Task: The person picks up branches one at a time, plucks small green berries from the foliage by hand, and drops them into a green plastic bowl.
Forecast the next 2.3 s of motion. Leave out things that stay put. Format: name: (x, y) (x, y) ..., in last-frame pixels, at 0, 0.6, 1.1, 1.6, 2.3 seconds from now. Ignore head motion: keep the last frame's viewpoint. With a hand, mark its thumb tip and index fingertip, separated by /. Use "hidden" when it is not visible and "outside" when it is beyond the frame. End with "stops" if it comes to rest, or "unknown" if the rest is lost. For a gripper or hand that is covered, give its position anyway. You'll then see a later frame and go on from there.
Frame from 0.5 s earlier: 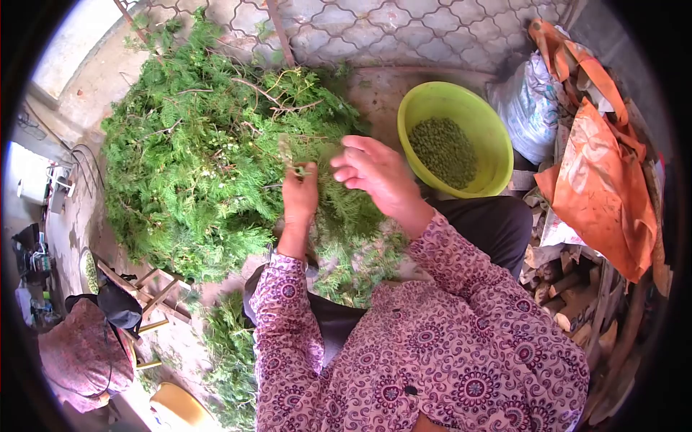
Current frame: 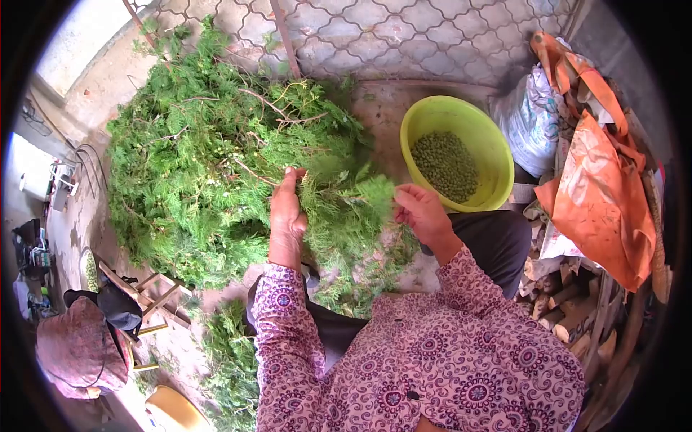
green cypress branch: (330, 200) (331, 194) (336, 195) (329, 179) (332, 167)
left hand: (288, 169)/(304, 169) (279, 168)/(301, 159) (315, 174)/(330, 177) (330, 178)/(339, 181) (336, 179)/(348, 185)
right hand: (399, 192)/(393, 193) (357, 208)/(349, 199) (358, 228)/(358, 211) (399, 186)/(398, 180) (388, 145)/(384, 147)

